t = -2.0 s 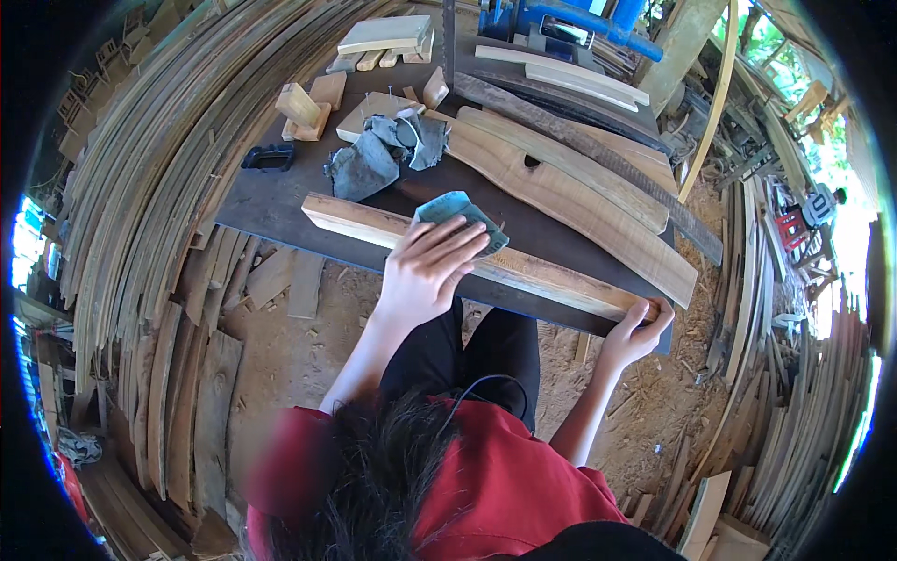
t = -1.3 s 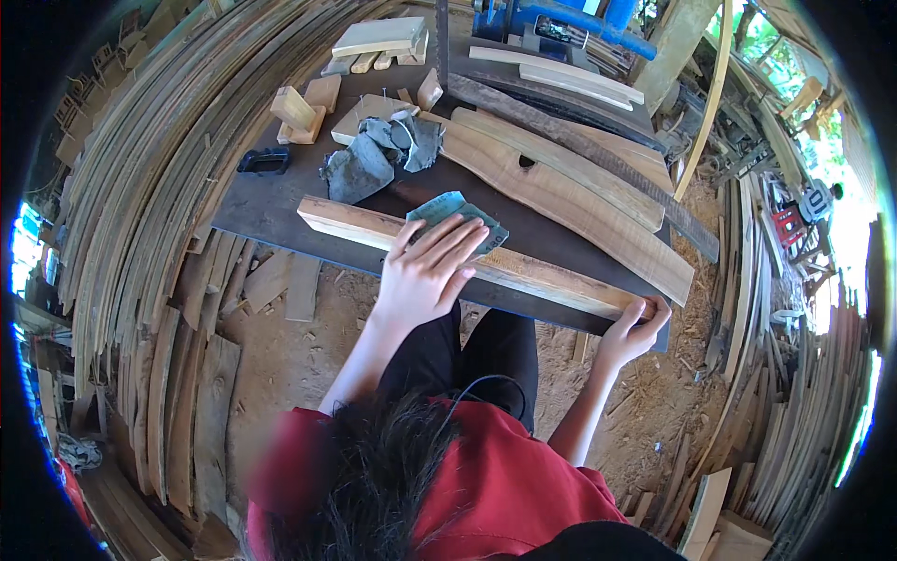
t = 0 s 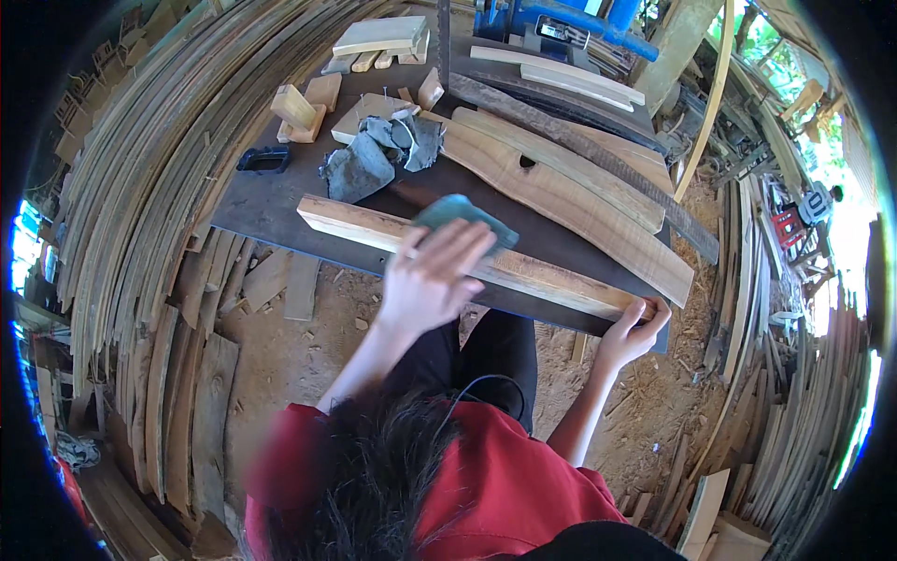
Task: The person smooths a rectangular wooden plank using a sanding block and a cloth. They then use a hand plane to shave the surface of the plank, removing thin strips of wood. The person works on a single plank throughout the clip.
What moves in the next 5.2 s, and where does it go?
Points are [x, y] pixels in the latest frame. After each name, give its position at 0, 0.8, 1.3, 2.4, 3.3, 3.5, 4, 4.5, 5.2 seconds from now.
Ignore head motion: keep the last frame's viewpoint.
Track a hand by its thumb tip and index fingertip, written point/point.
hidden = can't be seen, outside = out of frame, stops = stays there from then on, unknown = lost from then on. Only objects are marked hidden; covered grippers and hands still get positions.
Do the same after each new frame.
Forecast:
teal sanding cloth: [465, 224] [344, 196] [387, 201] [446, 224] [362, 196] [471, 230] [396, 203] [386, 203] [377, 201]
left hand: [483, 277]/[489, 234] [360, 224]/[363, 194] [399, 236]/[406, 203] [463, 272]/[469, 232] [393, 233]/[385, 197] [503, 289]/[500, 243] [432, 247]/[423, 208] [402, 243]/[409, 209] [382, 234]/[403, 211]

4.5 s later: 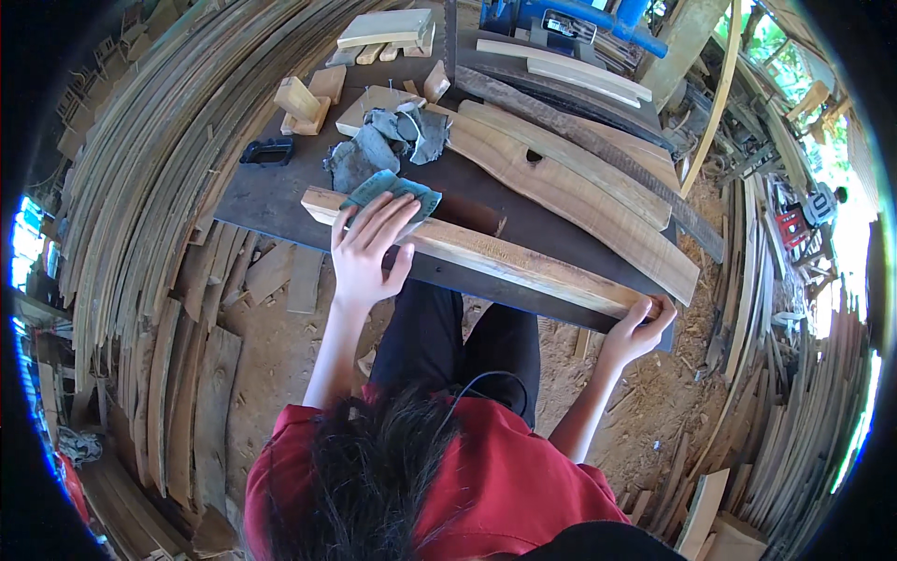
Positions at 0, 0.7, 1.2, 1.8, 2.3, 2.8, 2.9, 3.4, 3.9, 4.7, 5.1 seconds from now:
rectangular wooden plank: [491, 255] [489, 255] [488, 257] [488, 253] [490, 252] [510, 267] [488, 254] [509, 268] [490, 257] stops
teal sanding cloth: [391, 198] [382, 195] [375, 195] [349, 183] [438, 204] [484, 227] [443, 208] [483, 229] [455, 221] [375, 188] [454, 219]
left hand: [407, 238]/[414, 203] [387, 228]/[408, 205] [373, 226]/[390, 208] [347, 205]/[365, 195] [444, 241]/[452, 227] [490, 263]/[502, 248] [448, 245]/[455, 234] [486, 267]/[498, 252] [461, 255]/[471, 237] [372, 215]/[383, 199] [464, 256]/[472, 234]

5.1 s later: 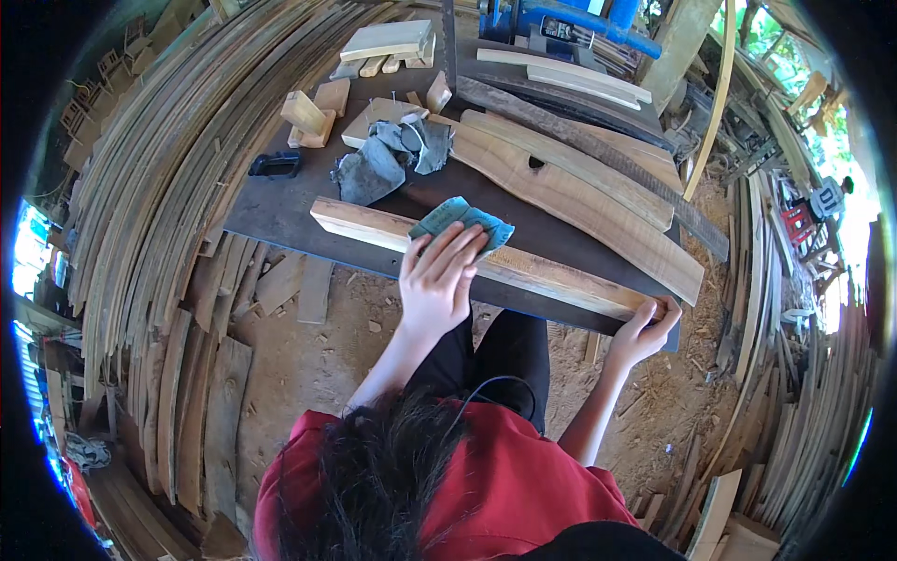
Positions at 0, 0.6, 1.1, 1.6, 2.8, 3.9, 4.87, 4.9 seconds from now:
teal sanding cloth: [461, 226] [441, 222] [423, 213] [416, 207] [529, 236] [604, 271] [542, 243] [533, 241]
left hand: [471, 262]/[479, 240] [447, 254]/[458, 234] [428, 241]/[437, 228] [417, 237]/[428, 218] [482, 244]/[495, 240] [445, 220]/[445, 229] stops
right hand: [654, 301]/[660, 298] [654, 303]/[661, 299] [652, 303]/[659, 299] [652, 302]/[658, 299] [495, 277]/[517, 222] [586, 294]/[585, 277] [532, 270]/[530, 255] [506, 264]/[505, 250]

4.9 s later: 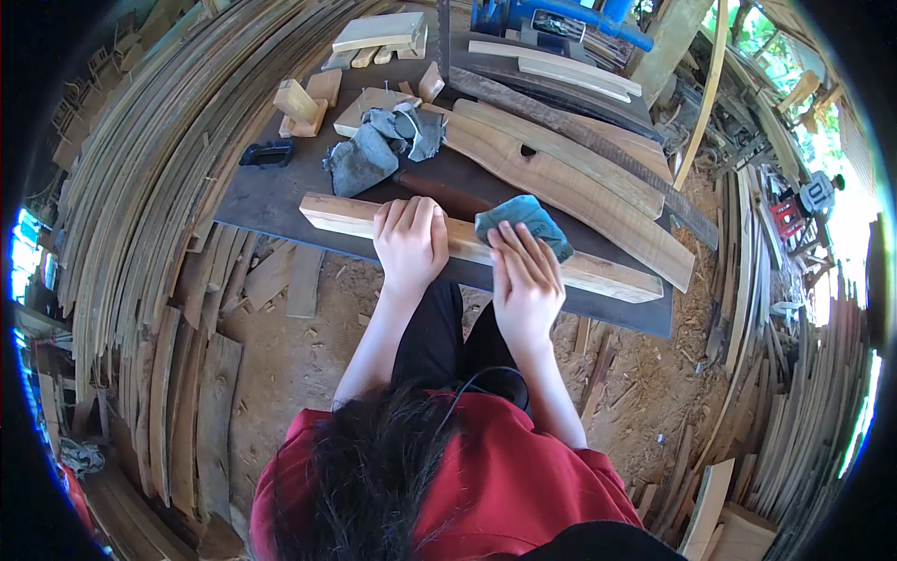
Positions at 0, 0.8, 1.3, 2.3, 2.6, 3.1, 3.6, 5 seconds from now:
rectangular wooden plank: [476, 244] [476, 243] [474, 244] [450, 233] [448, 232] [439, 232] [438, 231] [451, 232]
teal sanding cloth: [524, 227] [522, 224] [677, 271] [631, 226] [629, 225] [632, 238] stops
curved wooden slat: [568, 149] [568, 149] [568, 149] [568, 149] [568, 149] [568, 149] [565, 143] [597, 211]
left hand: [435, 209]/[435, 217] [433, 210]/[433, 218] [427, 210]/[426, 220] [396, 175]/[392, 188] [398, 174]/[391, 187] [405, 175]/[398, 191] [410, 174]/[403, 188] [384, 113]/[345, 106]
right hand: [498, 250]/[497, 236] [494, 250]/[497, 234] [686, 285]/[685, 279] [633, 232]/[640, 219] [629, 234]/[638, 221] [635, 188]/[650, 170] [629, 188]/[647, 166] [563, 339]/[564, 301]

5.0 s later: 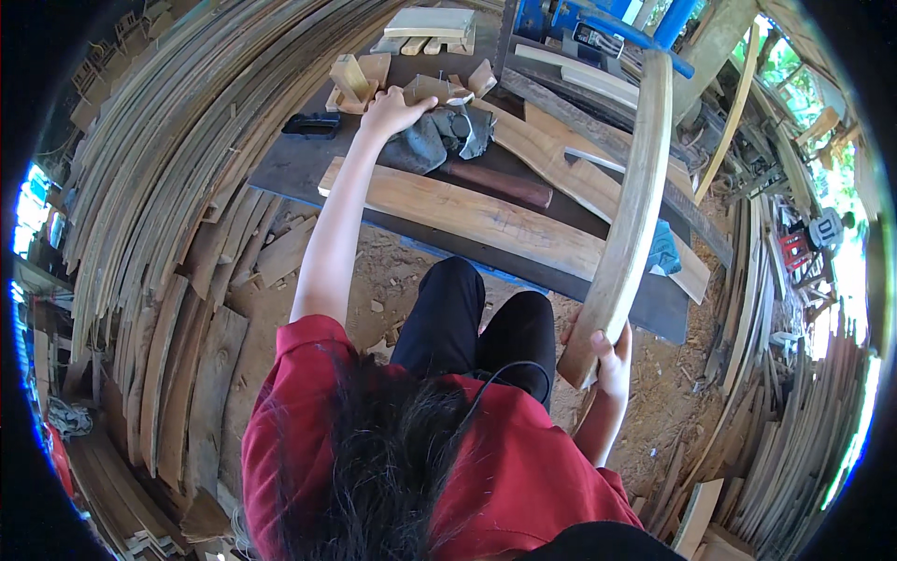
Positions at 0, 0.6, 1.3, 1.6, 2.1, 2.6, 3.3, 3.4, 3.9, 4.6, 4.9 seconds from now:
curved wooden slat: [638, 217] [649, 243] [718, 318] [728, 342] [718, 342] [716, 334] [729, 342] [732, 356] [751, 420] [714, 370] [722, 373]
chisel with brown wooden handle: [465, 171] [478, 178] [455, 59] [439, 180] [539, 235] [487, 200] [640, 300] [627, 304] [621, 299] [602, 284] [580, 269]
left hand: [433, 102]/[393, 91] [506, 200]/[504, 164] [460, 59]/[449, 45] [324, 432]/outside outside outside [642, 328]/[667, 295] [643, 350]/[670, 324] [649, 337]/[652, 312] [633, 313]/[629, 298] [617, 298]/[612, 283]
right hand: [594, 334]/[593, 299] [597, 331]/[603, 308] [646, 373]/[662, 359] [660, 385]/[668, 368] [661, 381]/[664, 366] [658, 378]/[663, 364] [653, 379]/[666, 362] [656, 390]/[672, 369] [690, 424]/[696, 412] [636, 407]/[662, 395] [634, 404]/[662, 393]

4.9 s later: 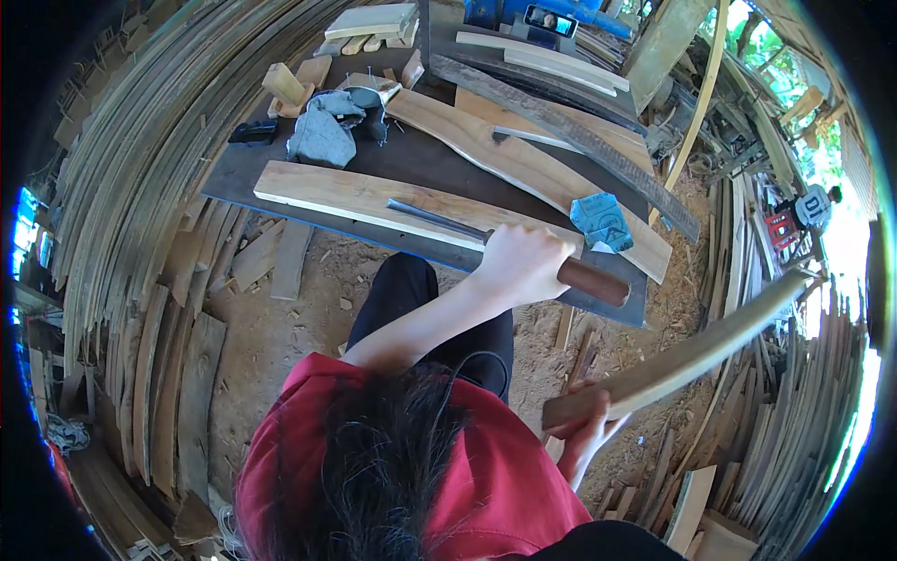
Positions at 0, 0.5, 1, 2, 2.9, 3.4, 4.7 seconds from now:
curved wooden slat: [687, 359] [616, 286] [598, 277] [637, 296] [615, 262] [722, 424] [660, 348]
chisel with brown wooden handle: [513, 250] [478, 231] [430, 210] [392, 187] [368, 179] [565, 305] [476, 228]
left hand: [558, 279]/[552, 264] [522, 255]/[514, 240] [475, 230]/[471, 215] [433, 199]/[431, 189] [417, 189]/[412, 173] [592, 342]/[598, 327] [521, 256]/[520, 243]
right hand: [589, 394]/[625, 382] [533, 382]/[577, 357] [523, 371]/[569, 344] [520, 348]/[569, 334] [523, 339]/[577, 318] [643, 412]/[670, 415] [564, 395]/[609, 382]

